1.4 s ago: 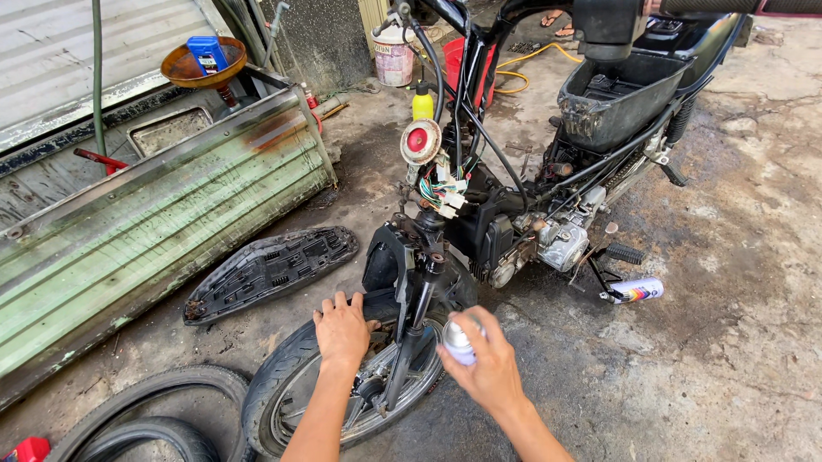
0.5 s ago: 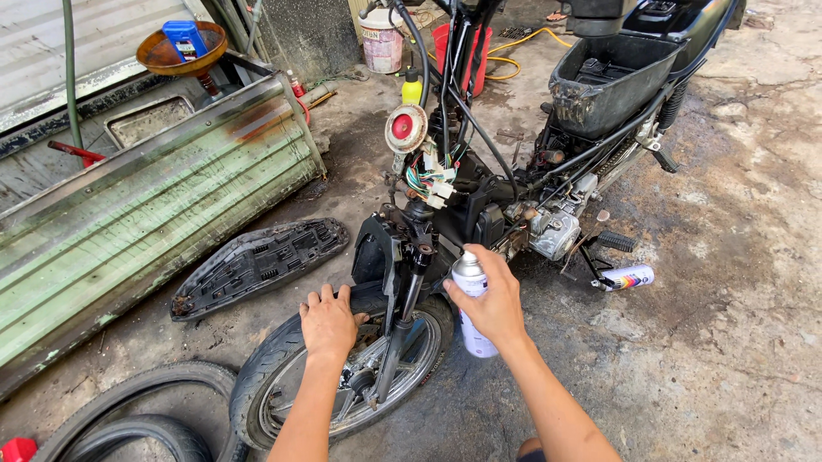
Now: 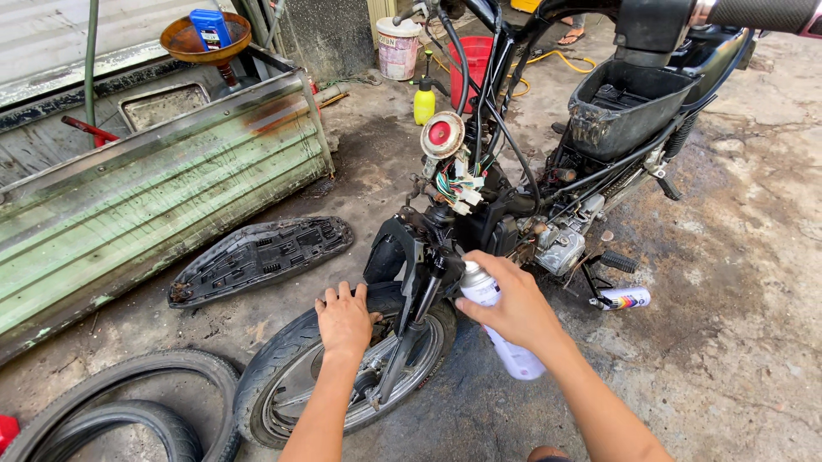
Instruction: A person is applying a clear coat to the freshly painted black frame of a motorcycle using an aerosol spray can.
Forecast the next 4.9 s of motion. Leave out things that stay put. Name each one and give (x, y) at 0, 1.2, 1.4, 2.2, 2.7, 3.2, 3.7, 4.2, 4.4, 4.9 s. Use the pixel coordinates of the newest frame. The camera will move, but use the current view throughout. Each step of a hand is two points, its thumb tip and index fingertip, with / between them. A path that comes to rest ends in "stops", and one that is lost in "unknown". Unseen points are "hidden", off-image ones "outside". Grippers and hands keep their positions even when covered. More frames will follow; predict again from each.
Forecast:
lavender aerosol spray can: (501, 323) (480, 291) (502, 294) (442, 272) (431, 261) (388, 233) (357, 233) (323, 249) (321, 224) (348, 208)
motorcycle handlebar and front wheel assembly: (443, 186) (455, 183) (461, 184) (484, 237) (461, 166) (461, 166) (475, 166) (461, 174) (465, 183) (481, 187)
left hand: (379, 316)/(359, 294) (383, 320)/(359, 298) (379, 323)/(361, 294) (435, 393)/(407, 336) (296, 334)/(302, 314) outside outside outside outside outside
right hand: (459, 305)/(465, 257) (442, 279)/(441, 235) (474, 286)/(467, 242) (427, 247)/(458, 222) (431, 224)/(475, 217) (368, 235)/(400, 210) (336, 232)/(376, 219) (345, 236)/(376, 256) (345, 216)/(365, 240) (380, 212)/(388, 248)

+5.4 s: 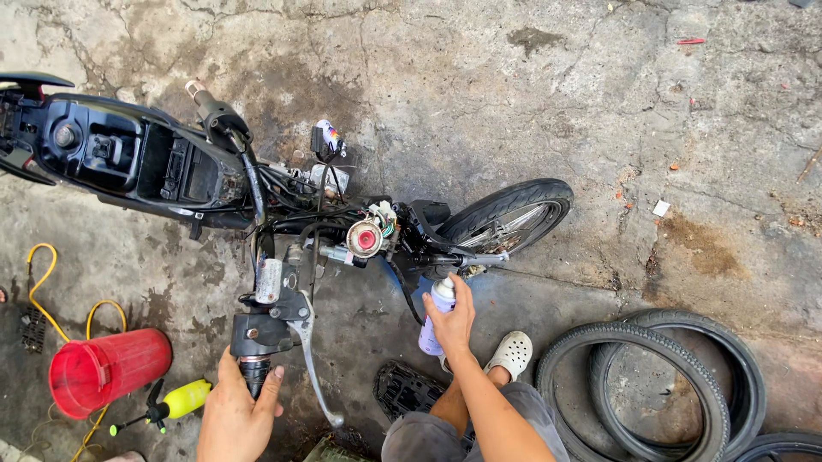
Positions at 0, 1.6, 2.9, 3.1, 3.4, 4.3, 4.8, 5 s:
lavender aerosol spray can: (437, 317) (386, 325) (375, 308) (362, 304) (366, 313) (369, 314) (345, 357) (297, 395)
motorcycle handlebar and front wheel assembly: (347, 237) (363, 239) (338, 279) (345, 279) (343, 281) (344, 282) (347, 280) (343, 273)
left hand: (277, 372)/(247, 349) (260, 411)/(266, 413) outside outside outside outside outside outside
right hand: (427, 296)/(447, 276) (385, 308)/(409, 311) (370, 294)/(388, 304) (351, 293)/(367, 290) (356, 298)/(374, 307) (362, 302)/(382, 307) (353, 336)/(387, 335) (325, 368)/(362, 364)

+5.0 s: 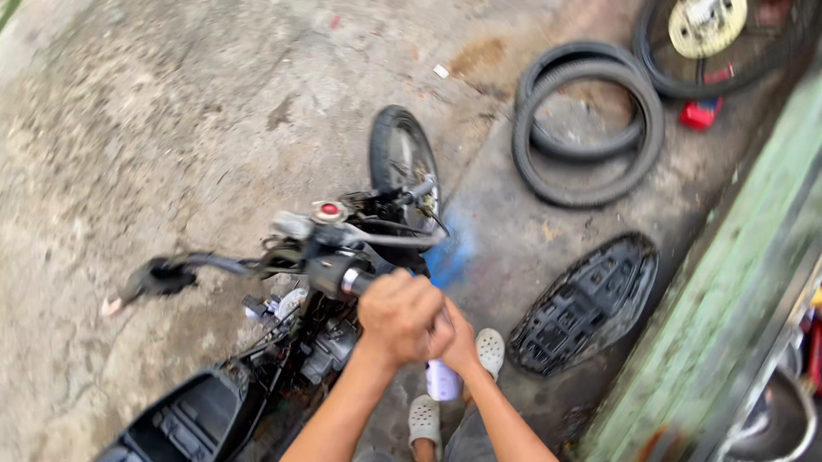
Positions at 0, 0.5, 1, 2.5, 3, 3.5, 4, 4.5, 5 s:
lavender aerosol spray can: (442, 372) (479, 329) (435, 289) (393, 174) (333, 156) (308, 168) (304, 173) (312, 159) (279, 124)
left hand: (441, 311)/(433, 311) (369, 461)/(367, 435) (313, 445)/(296, 418) (397, 409)/(379, 410) (414, 235)/(412, 228) (424, 155)/(434, 161) (450, 137)/(448, 147) (409, 130)/(404, 138) (395, 114)/(392, 123)
right hand: (425, 327)/(437, 294) (451, 311)/(455, 276) (404, 275)/(404, 241) (384, 197)/(354, 193) (342, 167)/(319, 183) (317, 169)/(310, 194) (314, 173)/(305, 196) (325, 159)/(317, 184) (285, 144)/(270, 168)

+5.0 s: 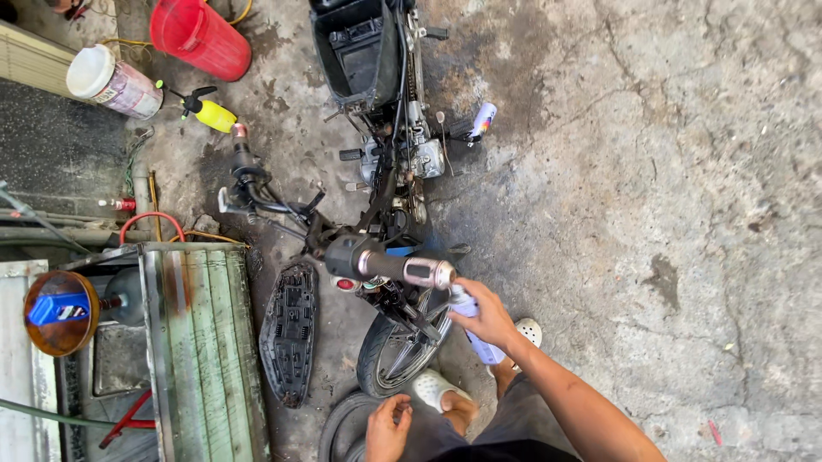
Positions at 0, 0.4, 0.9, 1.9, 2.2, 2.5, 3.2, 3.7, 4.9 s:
lavender aerosol spray can: (477, 326) (545, 412) (426, 451) (380, 274) (380, 270) (398, 270) (380, 223) (379, 215) (380, 192)
motorcycle handlebar and front wheel assembly: (347, 267) (347, 267) (347, 267) (338, 278) (344, 276) (341, 274) (326, 248) (319, 251) (318, 242)
left hand: (408, 409)/(410, 397) (394, 395)/(396, 384) (383, 406)/(389, 396) (437, 322)/(416, 291) (433, 302)/(412, 275) (439, 298)/(412, 277) (384, 227)/(372, 241) (375, 241)/(371, 244) (374, 224)/(378, 229)
right hand: (448, 315)/(453, 280) (542, 373)/(561, 345) (404, 415)/(414, 362) (368, 289)/(363, 253) (373, 284)/(357, 254) (393, 286)/(373, 249) (385, 239)/(362, 230) (386, 235)/(362, 223) (369, 217)/(332, 204)

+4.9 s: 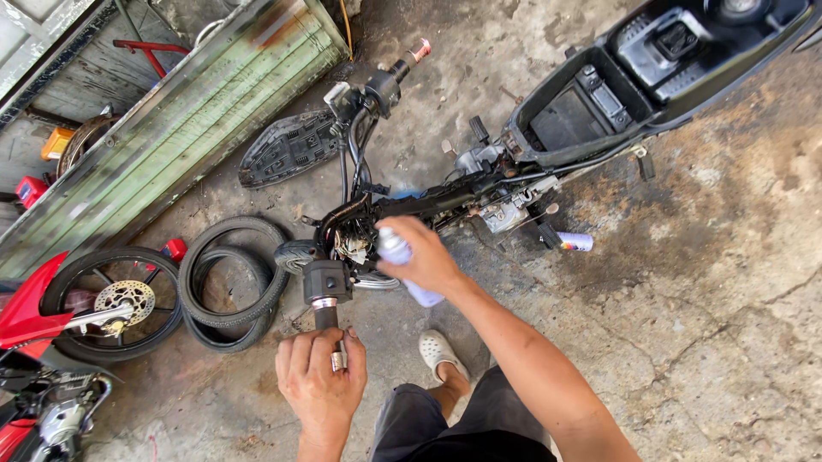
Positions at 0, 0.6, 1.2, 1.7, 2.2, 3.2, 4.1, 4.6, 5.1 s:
lavender aerosol spray can: (408, 266) (407, 182) (412, 140) (410, 157) (410, 199) (573, 327) outside outside outside
motorcycle handlebar and front wheel assembly: (340, 225) (306, 205) (321, 185) (319, 182) (323, 183) (348, 223) (382, 270) (417, 264) (442, 246)
left hand: (344, 329)/(341, 335) (344, 322)/(340, 329) (324, 322)/(322, 330) (322, 325)/(322, 334) (318, 323)/(321, 335) (333, 327)/(306, 319) (570, 332)/(573, 292) (557, 369)/(538, 337) (533, 364)/(474, 353)
right hand: (381, 267)/(377, 226) (379, 174)/(380, 140) (397, 149)/(390, 121) (382, 163)/(369, 129) (411, 224)/(383, 196) (547, 299)/(557, 261) (740, 414)/(752, 384) outside outside

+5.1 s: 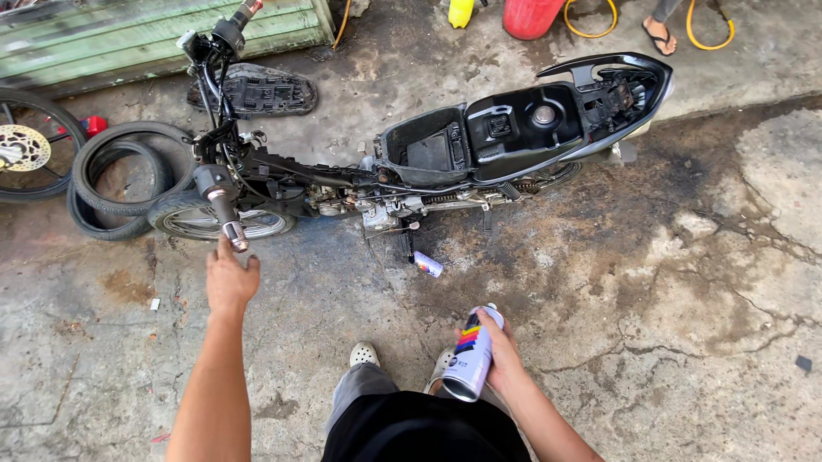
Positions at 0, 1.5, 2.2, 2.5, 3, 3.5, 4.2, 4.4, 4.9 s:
lavender aerosol spray can: (473, 353) (454, 209) (442, 208) (443, 210) (390, 209) (403, 189) (581, 218) (589, 175) (568, 169)
motorcycle handlebar and front wheel assembly: (221, 148) (223, 123) (226, 122) (223, 121) (218, 113) (219, 113) (246, 135) (256, 138) hidden
left hand: (255, 260)/(220, 237) (268, 216)/(267, 228) (277, 222)/(276, 233) (278, 221)/(279, 230) (276, 217)/(275, 221) (279, 213)/(284, 224) (336, 177)/(323, 194) (363, 197)/(344, 202) (502, 225)/(505, 217)
right hand: (476, 314)/(487, 316) (445, 215)/(446, 200) (429, 200)/(438, 184) (430, 203)/(440, 187) (373, 212)/(376, 193) (389, 200)/(389, 175) (564, 205)/(583, 187) (572, 177)/(584, 158) (554, 169)/(569, 155)

